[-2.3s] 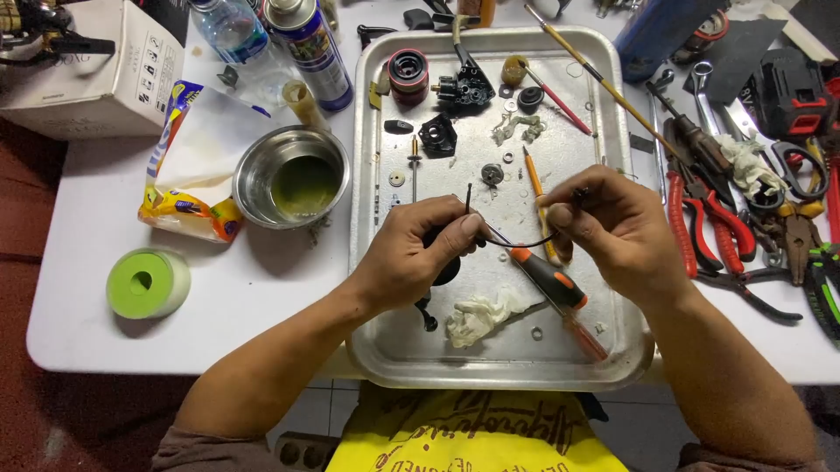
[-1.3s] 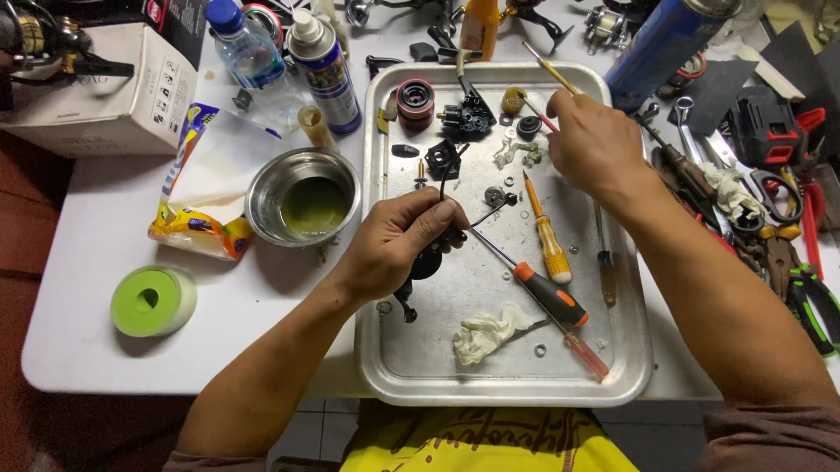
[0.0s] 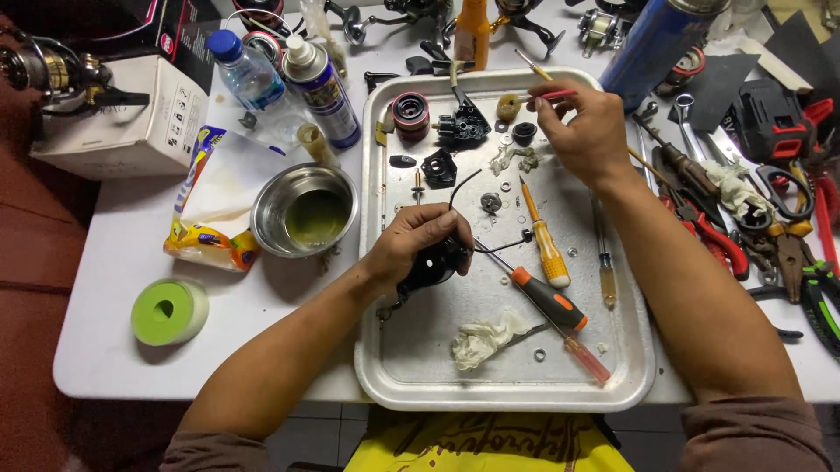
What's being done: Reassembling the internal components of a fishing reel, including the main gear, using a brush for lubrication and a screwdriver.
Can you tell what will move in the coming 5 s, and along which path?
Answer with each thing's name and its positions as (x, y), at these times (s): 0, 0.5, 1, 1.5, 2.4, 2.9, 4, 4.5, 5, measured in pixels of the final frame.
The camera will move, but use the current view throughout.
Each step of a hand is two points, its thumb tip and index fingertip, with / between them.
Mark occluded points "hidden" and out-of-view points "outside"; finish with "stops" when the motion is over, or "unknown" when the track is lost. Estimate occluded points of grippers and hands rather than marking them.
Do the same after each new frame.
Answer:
black curved bail wire: (454, 220) (455, 212) (458, 215) (468, 223) (473, 227) (469, 223) (466, 240) (466, 240) (457, 226)
black reel rotor: (430, 266) (432, 267) (436, 268) (443, 273) (447, 276) (446, 276) (436, 281) (436, 282) (433, 269)
red-handled small brush: (555, 96) (554, 98) (586, 73) (582, 224) (574, 232) (571, 237) (580, 238) (580, 240) (603, 164)
left hand: (455, 220)/(467, 246) (459, 222)/(471, 247) (462, 229)/(475, 250) (475, 235)/(482, 252) (481, 242)/(481, 257) (475, 237)/(481, 253) (465, 237)/(473, 264) (467, 235)/(478, 265) (458, 222)/(467, 248)
right hand: (535, 102)/(531, 91) (536, 105)/(532, 96) (570, 75)/(564, 76) (569, 213)/(561, 213) (560, 224)/(551, 218) (558, 228)/(552, 224) (565, 225)/(556, 226) (563, 236)/(551, 226) (595, 174)/(586, 157)

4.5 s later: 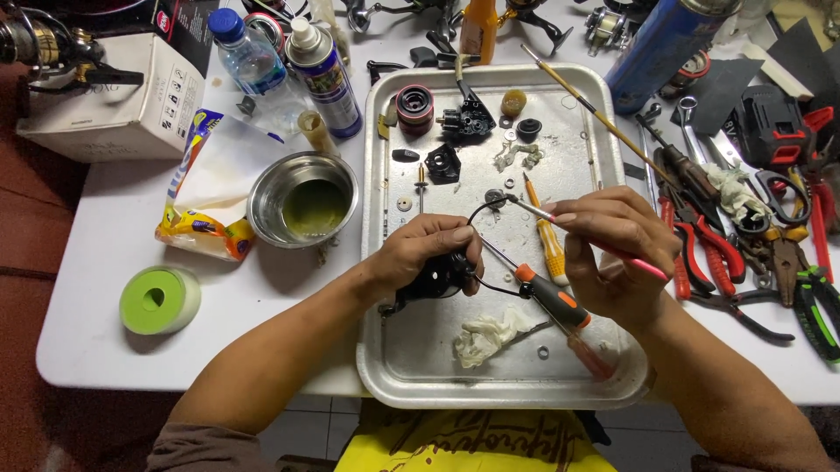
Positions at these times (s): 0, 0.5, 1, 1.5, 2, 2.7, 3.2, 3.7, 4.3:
black curved bail wire: (469, 236) (460, 221) (455, 207) (457, 208) (457, 207) (475, 226) (464, 218) (507, 196) (504, 201)
black reel rotor: (437, 277) (435, 264) (433, 257) (433, 260) (432, 261) (431, 247) stops
red-handled small brush: (588, 239) (612, 163) (561, 112) (540, 113) (540, 117) (546, 131) stops
left hand: (469, 231)/(480, 261) (461, 216)/(469, 244) (456, 203)/(470, 231) (461, 210)/(477, 237) (460, 210)/(476, 238) (442, 188)/(462, 210) (444, 195)/(467, 197) (443, 209)/(465, 194) (444, 205)/(464, 191)
right hand: (569, 234)/(557, 223) (602, 172)/(595, 155) (568, 129)/(568, 108) (556, 126)/(559, 122) (550, 130)/(560, 121) (535, 219)/(499, 209) (533, 197)/(521, 197) (554, 227)/(540, 229) (548, 231)/(537, 231)

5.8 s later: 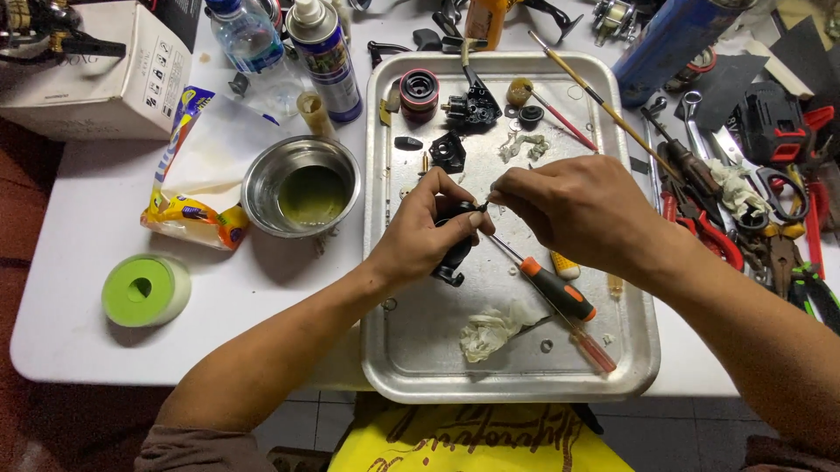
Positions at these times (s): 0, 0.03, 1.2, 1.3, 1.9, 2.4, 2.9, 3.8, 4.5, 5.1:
black curved bail wire: (487, 202) (487, 202) (483, 191) (488, 187) (484, 181) (491, 183) (449, 182) (456, 209) (417, 195) (436, 181)
black reel rotor: (454, 246) (453, 246) (439, 239) (446, 237) (469, 236) (470, 235) (466, 240) (485, 233) (453, 238) (443, 228)
left hand: (480, 217)/(472, 200) (480, 218)/(472, 201) (453, 196)/(457, 187) (452, 194)/(462, 185) (465, 194)/(463, 171) (467, 190)/(471, 164) (453, 195)/(472, 159) (441, 188)/(478, 187) (436, 202)/(441, 184) (405, 164)/(461, 155)
right hand: (507, 197)/(507, 203) (506, 198)/(509, 204) (499, 193)/(506, 199) (509, 191)/(518, 199) (513, 204)/(490, 181) (518, 214)/(499, 193) (460, 222)/(450, 192) (493, 250)/(516, 199) (454, 274)/(500, 264) (525, 209)/(527, 202)

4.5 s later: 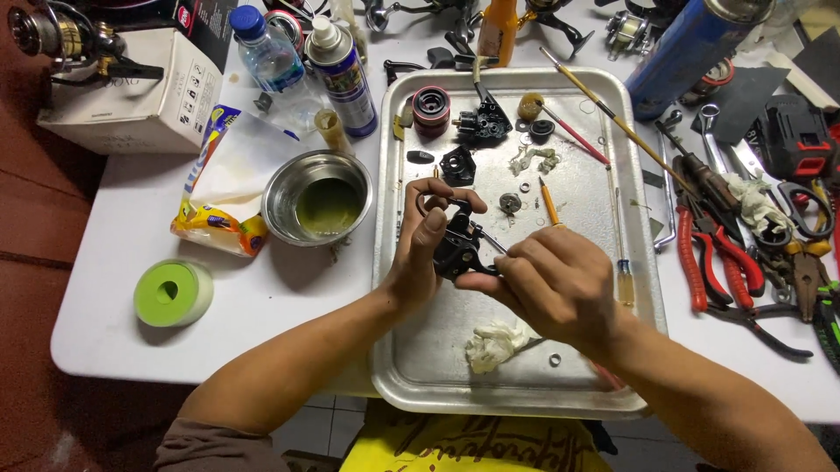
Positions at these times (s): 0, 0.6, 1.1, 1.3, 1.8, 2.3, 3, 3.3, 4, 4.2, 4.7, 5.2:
black curved bail wire: (423, 207) (442, 194) (446, 188) (448, 189) (456, 189) (443, 181) (443, 178) (446, 177) (455, 186) (457, 186) stops
black reel rotor: (457, 249) (449, 239) (457, 241) (456, 239) (458, 250) (440, 229) (441, 228) (443, 228) (450, 237) stops
red-handled small brush: (576, 135) (576, 135) (576, 135) (576, 135) (576, 135) (576, 135) (567, 127) (564, 128) (591, 89) (582, 95) (575, 109) (570, 105)
left hand: (439, 215)/(447, 197) (412, 178)/(468, 169) (427, 181)/(480, 182) (424, 187)/(476, 185) (420, 194)/(473, 190) (391, 161)/(452, 173) (385, 157)/(451, 174) (394, 158)/(458, 175) (409, 167)/(468, 186) (412, 168)/(468, 186) (412, 172)/(469, 190) (414, 172)/(470, 193)
right hand: (457, 285)/(502, 276) (529, 222)/(531, 215) (543, 198)/(547, 200) (554, 187)/(560, 190) (576, 171)/(583, 168) (621, 141)/(621, 135) (576, 150)/(582, 130) (586, 146)/(586, 134) (578, 88)/(575, 86) (570, 91)/(567, 88) (560, 109)/(559, 107) (550, 102)/(557, 101)

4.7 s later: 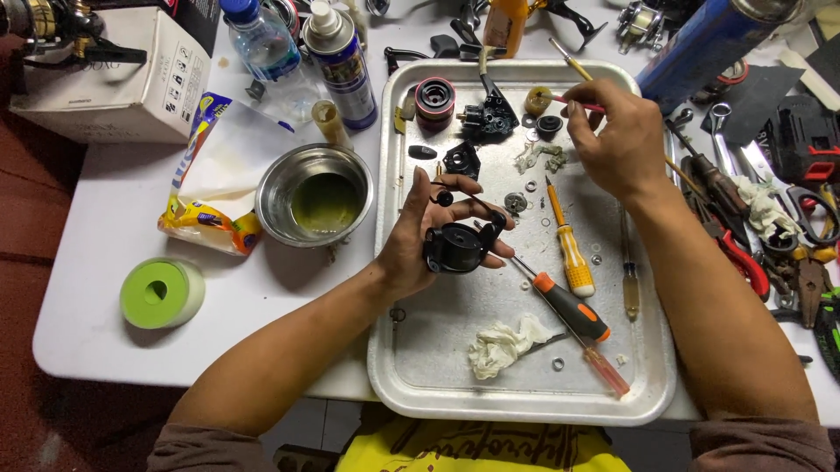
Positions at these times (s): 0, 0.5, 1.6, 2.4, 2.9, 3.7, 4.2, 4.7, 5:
black curved bail wire: (466, 193) (467, 194) (478, 213) stops
black reel rotor: (457, 246) (457, 249) (462, 258) (464, 252) (461, 256) (462, 252) (461, 251) (461, 260) (461, 263)
red-handled small brush: (587, 106) (583, 103) (536, 206) (519, 237) (527, 240) (520, 246) (490, 253) (514, 228) (522, 213)
left hand: (418, 174)/(476, 192) (419, 174)/(476, 195) (432, 176)/(483, 205) (436, 183)/(475, 197) (432, 176)/(509, 230) (432, 172)/(492, 210) (432, 171)/(479, 209) (429, 171)/(504, 240) (429, 173)/(520, 219)
right hand: (571, 106)/(569, 103) (561, 99)/(568, 98) (567, 195)/(553, 195) (537, 251)/(536, 232) (538, 244)/(534, 229) (529, 267)/(527, 237) (481, 278)/(489, 260) (542, 234)/(521, 221) (561, 210)/(539, 206)

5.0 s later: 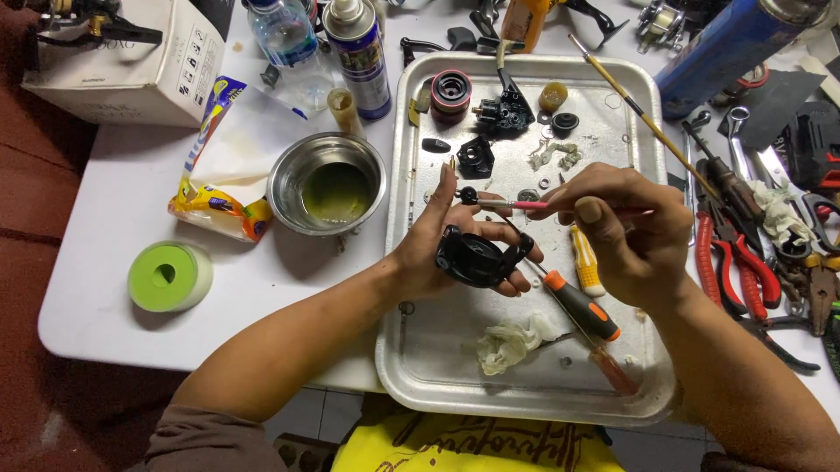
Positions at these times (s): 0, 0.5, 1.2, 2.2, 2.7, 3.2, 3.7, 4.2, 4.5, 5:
black curved bail wire: (493, 212) (497, 215) (496, 215) (483, 192) (483, 192) (476, 187) (472, 186) (462, 187) stops
black reel rotor: (474, 258) (479, 262) (479, 263) (473, 245) (472, 246) (470, 240) (470, 239) (480, 243) stops
red-handled small brush: (551, 206) (563, 199) (597, 193) (595, 127) (591, 138) stops
small metal washer: (535, 285) (535, 285) (535, 285) (535, 285) (535, 285) (535, 285) (531, 274) (508, 224) stops
left hand: (446, 165)/(535, 216) (457, 173)/(508, 219) (464, 177)/(508, 219) (435, 167)/(494, 193) (429, 165)/(493, 187) (424, 164)/(487, 182) (422, 170)/(477, 178) (455, 201)/(475, 185) (460, 204)/(475, 183) (464, 210)/(472, 182)
right hand: (583, 207)/(559, 202) (595, 210)/(569, 200) (631, 178)/(609, 181) (595, 135)/(605, 137) (588, 147)/(597, 143) (561, 286)/(555, 272) (552, 278)/(541, 276) (504, 230)/(514, 217) (503, 232)/(513, 219) (497, 234)/(514, 216)

